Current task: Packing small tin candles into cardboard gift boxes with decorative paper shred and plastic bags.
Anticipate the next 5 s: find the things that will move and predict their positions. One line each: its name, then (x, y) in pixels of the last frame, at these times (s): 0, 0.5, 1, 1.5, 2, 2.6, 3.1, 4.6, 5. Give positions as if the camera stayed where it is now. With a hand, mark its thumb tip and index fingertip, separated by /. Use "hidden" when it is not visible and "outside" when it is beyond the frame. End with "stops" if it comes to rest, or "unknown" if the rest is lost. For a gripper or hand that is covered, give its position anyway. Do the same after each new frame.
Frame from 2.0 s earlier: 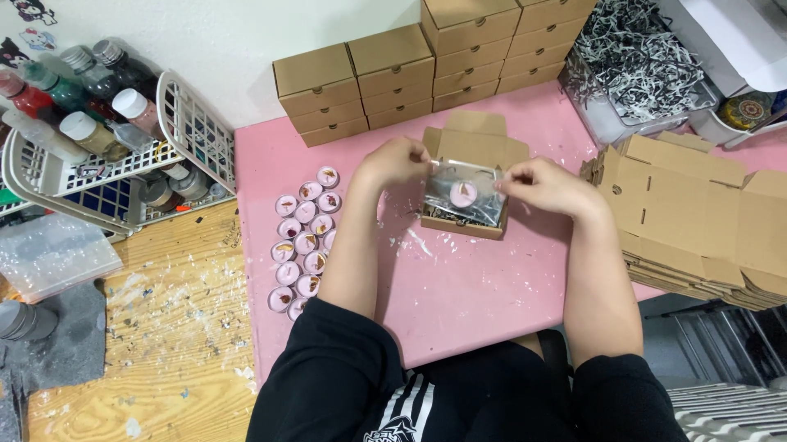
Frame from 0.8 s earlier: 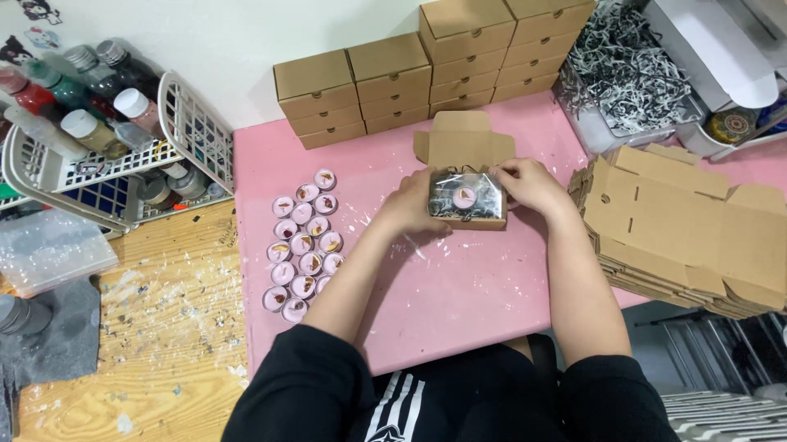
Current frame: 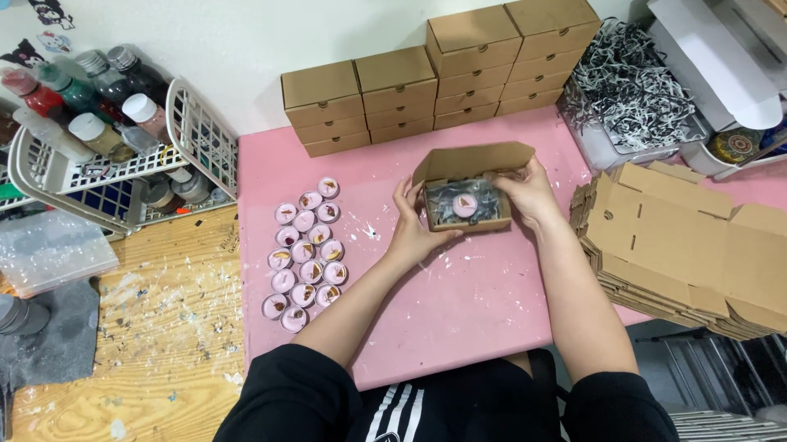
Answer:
brown cardboard gift box: (469, 194) (452, 191) (445, 193) (445, 193) (442, 191) (441, 169) (386, 95) (393, 64) (393, 64)
pink tin candle in clear bag: (465, 205) (448, 195) hidden hidden hidden hidden hidden hidden hidden
brown cardboard gift box: (691, 239) (691, 239) (691, 239) (691, 239) (691, 239) (691, 239) (691, 239) (702, 246) (715, 224)
left hand: (461, 235)/(413, 176) (444, 221)/(407, 171) (438, 207)/(402, 171) (426, 198)/(415, 178) (419, 200)/(417, 184) (445, 207)/(407, 164) (392, 132)/(343, 86) (561, 229)/(566, 203) (568, 242)/(578, 229)
right hand: (489, 178)/(501, 154) (477, 202)/(477, 167) (468, 200)/(465, 169) (467, 199)/(463, 177) (471, 198)/(459, 176) (479, 163)/(477, 154) (495, 116)/(503, 86) (578, 196)/(582, 205) (634, 190)/(639, 192)

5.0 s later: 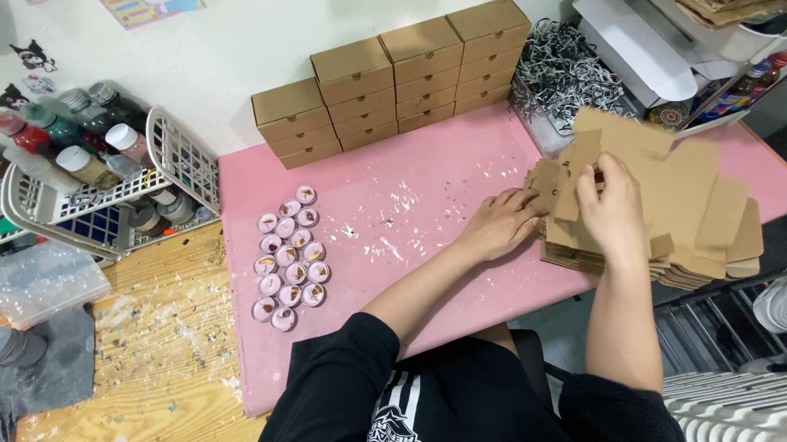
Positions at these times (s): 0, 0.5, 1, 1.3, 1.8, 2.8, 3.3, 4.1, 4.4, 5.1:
brown cardboard gift box: (646, 184) (450, 195) (440, 206) (441, 210) (436, 225) (436, 218) (434, 213) (432, 214) (433, 212) (440, 193)
left hand: (535, 224)/(544, 212) (374, 189)/(391, 183) (406, 228)/(384, 193) (417, 258)/(402, 203) (418, 266)/(406, 210) (425, 270)/(415, 217) (428, 257)/(414, 220) (426, 264)/(417, 253) (424, 261)/(419, 248) (413, 236)/(419, 213)
right hand: (587, 168)/(592, 171) (446, 267)/(439, 251) (489, 220)/(494, 183) (501, 229)/(486, 181) (470, 258)/(463, 199) (465, 252)/(464, 200) (461, 252)/(461, 215) (458, 260)/(458, 251) (456, 258)/(456, 247) (466, 231)/(468, 214)

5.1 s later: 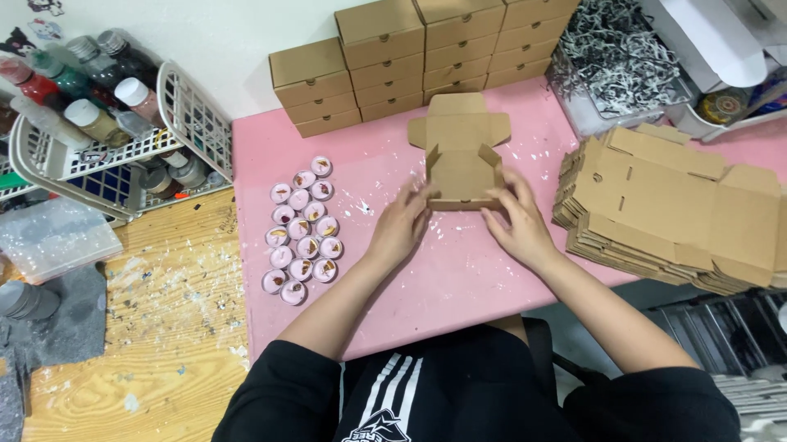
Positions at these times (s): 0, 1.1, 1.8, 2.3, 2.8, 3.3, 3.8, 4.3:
clump of black and white paper shred: hidden hidden (623, 66) (617, 64) (621, 66) (596, 61) (525, 22) (479, 89)
left hand: (428, 213)/(436, 189) (597, 79)/(603, 58) (596, 74)/(606, 47) (587, 50)/(594, 36) (595, 66)/(609, 54) (592, 55)/(601, 39) (506, 14)/(518, 2) (467, 83)/(476, 68)
right hand: (485, 211)/(488, 192) (604, 104)/(647, 66) (619, 70)/(625, 51) (636, 84)/(642, 61) (613, 87)/(621, 45) (610, 75)/(604, 66) (636, 80)/(651, 62) (499, 132)/(493, 68)

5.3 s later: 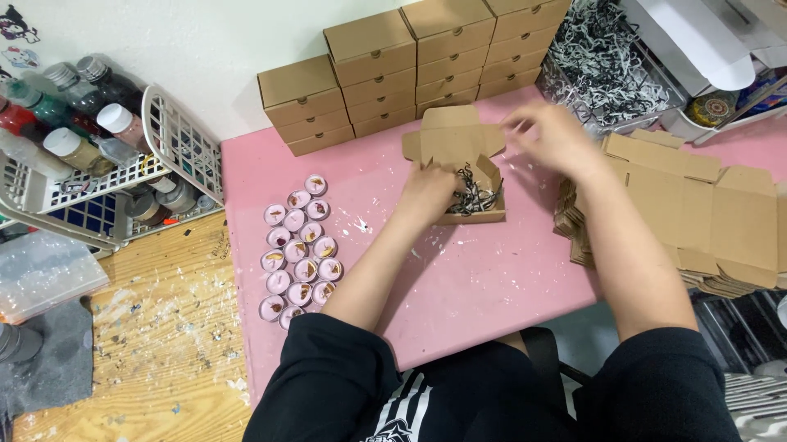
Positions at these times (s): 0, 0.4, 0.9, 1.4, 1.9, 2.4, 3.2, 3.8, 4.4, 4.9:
clump of black and white paper shred: (470, 195) (471, 195) (471, 191) (474, 191) (473, 192) (453, 201) stops
small clear plastic bag: hidden hidden hidden hidden (602, 86) (463, 155) (438, 192) (446, 207) (415, 174) (301, 119)
left hand: (446, 199)/(455, 199) (453, 204)/(466, 199) (452, 210)/(468, 200) (460, 211)/(468, 200) (466, 201)/(462, 192) (424, 131)/(420, 138) (429, 175)/(430, 168) (433, 177)/(435, 174) (393, 153)/(391, 153) (296, 126)/(286, 124)
right hand: (510, 140)/(505, 126) (590, 109)/(593, 103) (583, 102)/(597, 79) (592, 119)/(598, 108) (599, 93)/(623, 57) (481, 144)/(492, 120) (444, 186)/(441, 159) (454, 176)/(449, 152) (441, 211)/(438, 210) (387, 221)/(382, 204)

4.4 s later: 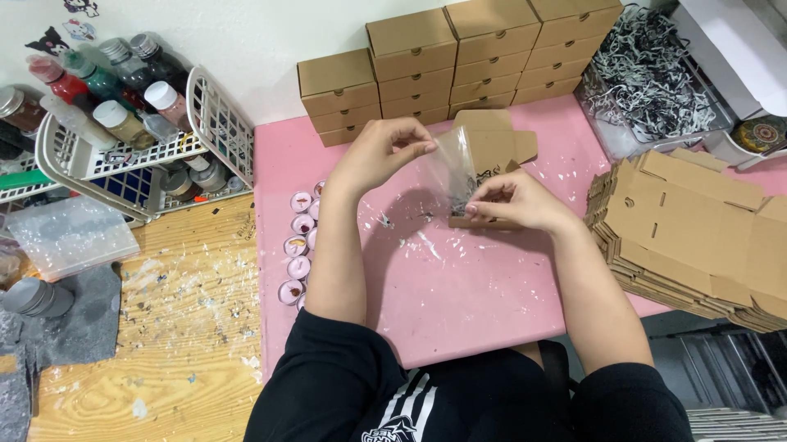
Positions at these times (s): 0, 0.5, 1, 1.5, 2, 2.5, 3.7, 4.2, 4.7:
small clear plastic bag: (453, 172) (349, 106) (346, 119) (414, 179) (476, 231) (468, 232) (500, 164) (497, 144) (490, 192)
pink tin candle with dried petals: (344, 198) (344, 198) (346, 199) (470, 156) (496, 177) (492, 181) (502, 170) (508, 158) (505, 193)
left hand: (435, 148)/(432, 148) (342, 113)/(333, 110) (340, 121)/(329, 117) (403, 144)/(399, 142) (475, 205)/(478, 205) (480, 195)/(478, 198) (492, 153)/(489, 126) (477, 137)/(472, 136) (451, 166)/(441, 158)
right hand: (474, 211)/(470, 210) (418, 216)/(415, 199) (346, 215)/(346, 192) (472, 179)/(472, 143) (508, 195)/(497, 160) (503, 196)/(486, 163) (524, 147)/(522, 143) (522, 157)/(521, 136) (508, 185)/(507, 164)

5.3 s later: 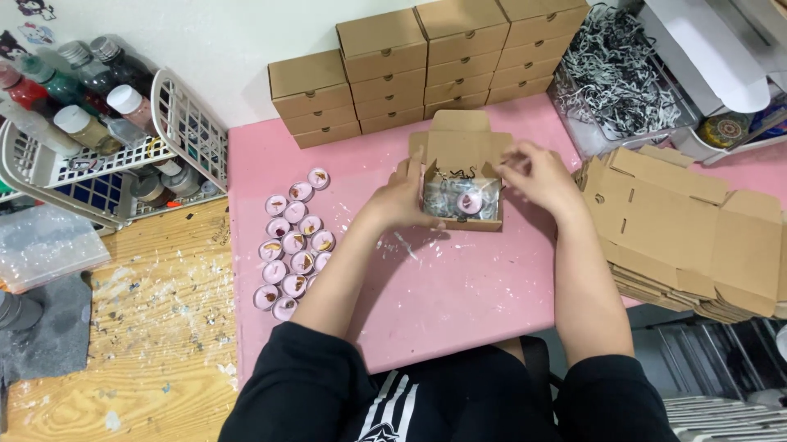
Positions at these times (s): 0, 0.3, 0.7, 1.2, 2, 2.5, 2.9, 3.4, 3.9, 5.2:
brown cardboard gift box: (462, 189) (462, 192) (467, 186) (462, 181) (438, 177) (437, 178) (434, 176) (432, 176) (431, 159) (284, 83)
small clear plastic bag: (462, 198) (463, 202) (468, 197) (461, 189) (437, 185) hidden hidden hidden hidden hidden
left hand: (439, 232)/(418, 149) (450, 238)/(425, 173) (460, 231)/(426, 170) (456, 216)/(405, 165) (435, 199)/(393, 162) (414, 184)/(393, 160) (416, 184)/(401, 161) (409, 185)/(404, 170) (409, 183)/(400, 156) (291, 112)/(244, 61)
right hand: (498, 170)/(505, 158) (488, 185)/(494, 177) (498, 157)/(495, 161) (497, 157)/(492, 155) (479, 168)/(465, 142) (461, 177)/(462, 149) (458, 187)/(456, 160) (461, 181)/(456, 168) (469, 168)/(471, 133) (393, 107)/(387, 48)

